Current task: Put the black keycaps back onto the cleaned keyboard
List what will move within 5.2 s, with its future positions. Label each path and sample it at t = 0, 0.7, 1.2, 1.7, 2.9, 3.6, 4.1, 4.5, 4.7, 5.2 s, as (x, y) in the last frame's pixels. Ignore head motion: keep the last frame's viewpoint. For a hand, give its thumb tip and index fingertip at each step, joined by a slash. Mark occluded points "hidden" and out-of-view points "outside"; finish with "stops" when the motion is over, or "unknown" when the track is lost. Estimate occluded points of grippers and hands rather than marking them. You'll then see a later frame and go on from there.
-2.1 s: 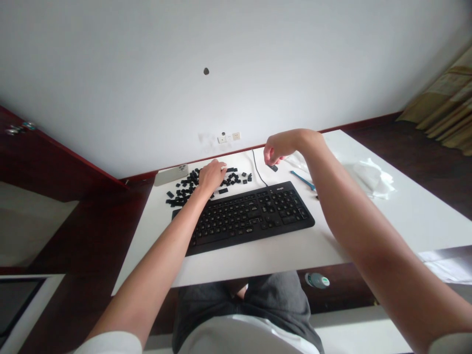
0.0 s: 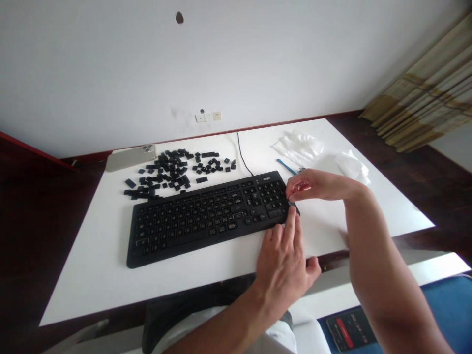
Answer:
wide black keycap: (209, 154) (209, 154) (209, 154) (209, 154) (209, 154) (209, 154) (209, 154) (209, 154) (208, 156) (212, 145)
left hand: (312, 256)/(297, 215) (312, 256)/(310, 222) (312, 257)/(305, 222) (316, 255)/(312, 235) (213, 172)/(211, 169) (215, 175)/(216, 170) (217, 175)/(217, 175) (215, 168)/(216, 167) (203, 160)/(207, 161) (193, 160)/(199, 161)
right hand: (288, 202)/(291, 202) (288, 202)/(294, 202) (287, 202)/(296, 200) (282, 187)/(294, 189) (223, 168)/(223, 168) (233, 150)/(232, 152) (228, 153)/(225, 152) (216, 156)/(211, 159) (215, 157)/(210, 162) (214, 149)/(214, 150)

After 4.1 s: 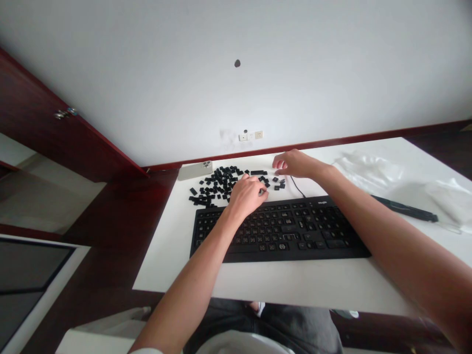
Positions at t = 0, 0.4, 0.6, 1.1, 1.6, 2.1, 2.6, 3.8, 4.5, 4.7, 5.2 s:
wide black keycap: (258, 172) (258, 172) (257, 173) (262, 164) (262, 180) (293, 231) (296, 235) (292, 238) stops
left hand: (266, 192)/(265, 192) (266, 185)/(265, 184) (256, 177)/(258, 179) (249, 177)/(254, 178) (258, 249)/(268, 246) (278, 265)/(286, 248) (281, 266)/(287, 251) (280, 272)/(286, 274) (288, 265)/(292, 239) stops
right hand: (277, 172)/(273, 171) (266, 174)/(259, 176) (265, 175)/(258, 178) (266, 168)/(265, 169) (270, 183)/(265, 179) (298, 235)/(292, 233) (302, 237)/(296, 239) (300, 238)/(296, 245) (299, 237)/(295, 244) (299, 238)/(296, 244) (297, 238)/(299, 247)

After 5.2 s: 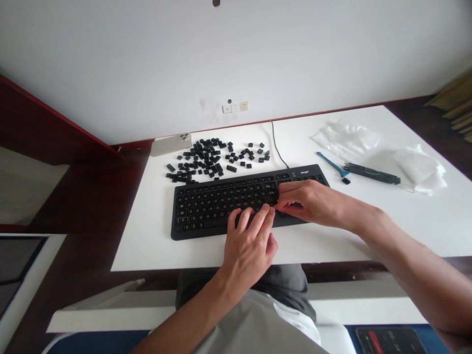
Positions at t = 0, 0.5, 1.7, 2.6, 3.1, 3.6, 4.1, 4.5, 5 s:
wide black keycap: (273, 206) (285, 203) (269, 208) (269, 207) (268, 207) (265, 209) (265, 209) hidden hidden
left hand: (269, 231)/(275, 208) (267, 230)/(273, 208) (262, 228)/(266, 206) (264, 229)/(268, 209) (263, 228)/(269, 208) (260, 230)/(263, 208) (254, 228)/(260, 213) (244, 234)/(245, 202) (210, 231)/(215, 187)
right hand: (279, 207)/(280, 215) (294, 203)/(291, 203) (280, 207)/(274, 208) (283, 207)/(271, 213) (284, 206)/(273, 214) (291, 200)/(272, 194) (283, 207)/(270, 209) (307, 181)/(299, 176) (312, 181)/(310, 170)

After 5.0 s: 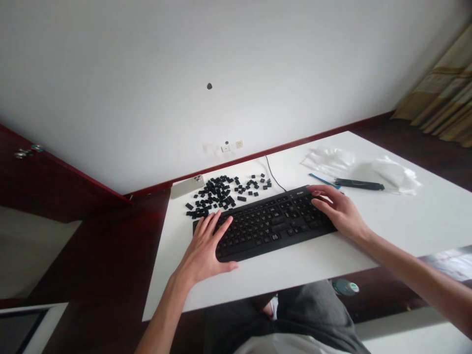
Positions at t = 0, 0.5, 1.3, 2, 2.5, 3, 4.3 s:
small black keycap: hidden hidden hidden (258, 186) (279, 162) (273, 170) hidden
left hand: (233, 263)/(232, 217) (234, 223)/(236, 207) (258, 193)/(258, 194) (253, 186)/(255, 189) (247, 192)/(249, 190) (247, 192)/(249, 192) (255, 185)/(263, 176)
right hand: (312, 198)/(307, 190) (279, 177)/(277, 179) (258, 190)/(257, 189) (259, 188)/(258, 189) (280, 160)/(280, 168) (273, 168)/(274, 175) (262, 179)/(262, 179)

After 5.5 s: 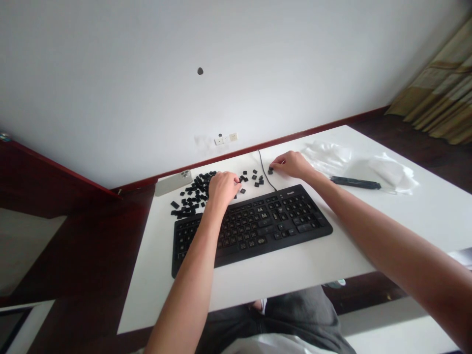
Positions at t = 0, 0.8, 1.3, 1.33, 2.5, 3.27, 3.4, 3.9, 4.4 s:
small black keycap: (271, 165) (272, 159) (272, 164) (272, 163) (284, 200) (284, 215) (284, 215) stops
right hand: (272, 164)/(273, 167) (271, 160)/(270, 162) (272, 165)/(270, 166) (272, 164)/(270, 165) (284, 202)/(283, 198) (287, 217)/(282, 215) (286, 217)/(282, 216) (287, 215)/(286, 222) (286, 216)/(287, 221)

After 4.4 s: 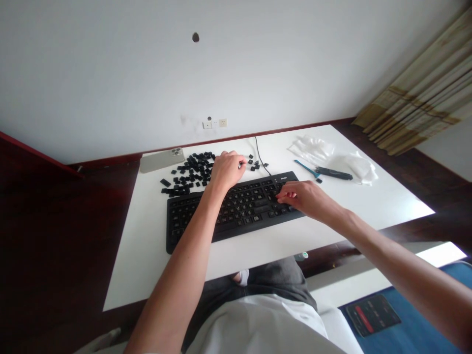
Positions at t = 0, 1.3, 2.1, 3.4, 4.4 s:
small black keycap: hidden hidden (243, 166) (242, 161) (295, 198)
left hand: (244, 163)/(246, 167) (231, 160)/(233, 162) (235, 164)/(237, 163) (242, 162)/(240, 166) (253, 162)/(251, 167)
right hand: (279, 197)/(280, 201) (247, 163)/(243, 164) (246, 167)/(242, 167) (247, 163)/(241, 162) (298, 198)/(294, 201)

